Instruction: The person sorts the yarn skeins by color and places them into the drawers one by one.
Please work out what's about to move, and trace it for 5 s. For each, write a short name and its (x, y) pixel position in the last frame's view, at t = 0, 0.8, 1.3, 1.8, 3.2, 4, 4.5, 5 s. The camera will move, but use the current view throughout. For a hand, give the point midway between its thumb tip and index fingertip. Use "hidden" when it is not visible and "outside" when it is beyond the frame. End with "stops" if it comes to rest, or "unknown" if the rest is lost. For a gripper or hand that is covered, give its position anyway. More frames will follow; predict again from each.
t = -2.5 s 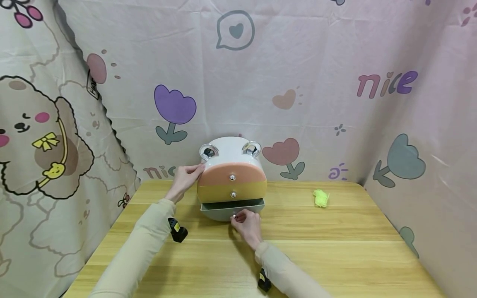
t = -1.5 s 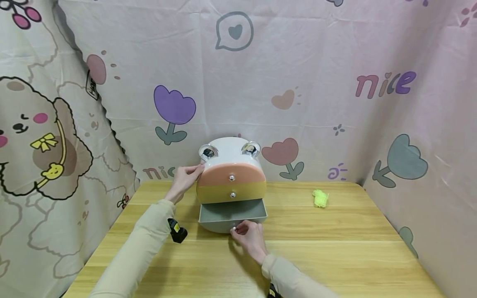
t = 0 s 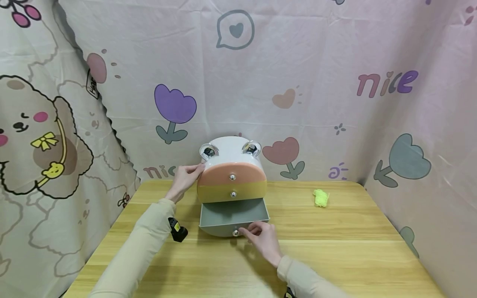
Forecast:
neon yellow-green yarn skein: (320, 198) (320, 197) (321, 197) (320, 196) (305, 192) (288, 189) (276, 188) (264, 191)
right hand: (238, 234) (311, 199) (321, 203) (320, 203) (307, 198) (291, 194) (278, 193) (265, 197)

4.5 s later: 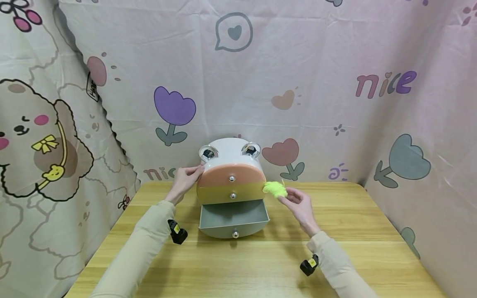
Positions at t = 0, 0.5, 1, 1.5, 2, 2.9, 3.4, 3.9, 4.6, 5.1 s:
neon yellow-green yarn skein: (275, 190) (262, 193) (250, 200) (238, 215) stops
right hand: (278, 194) (265, 198) (250, 204) (250, 201) (251, 204) (248, 222) (238, 233) (231, 239) stops

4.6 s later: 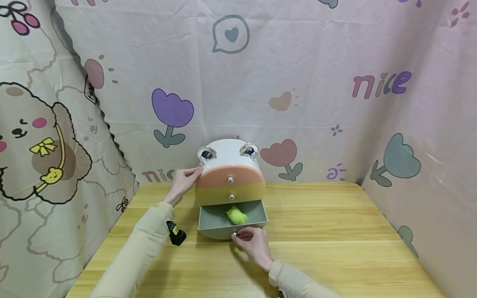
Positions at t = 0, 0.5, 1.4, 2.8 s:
gray-green drawer with silver knob: (233, 224) (233, 224) (232, 219) (231, 210)
right hand: (229, 240) (229, 239) (228, 231) (227, 218)

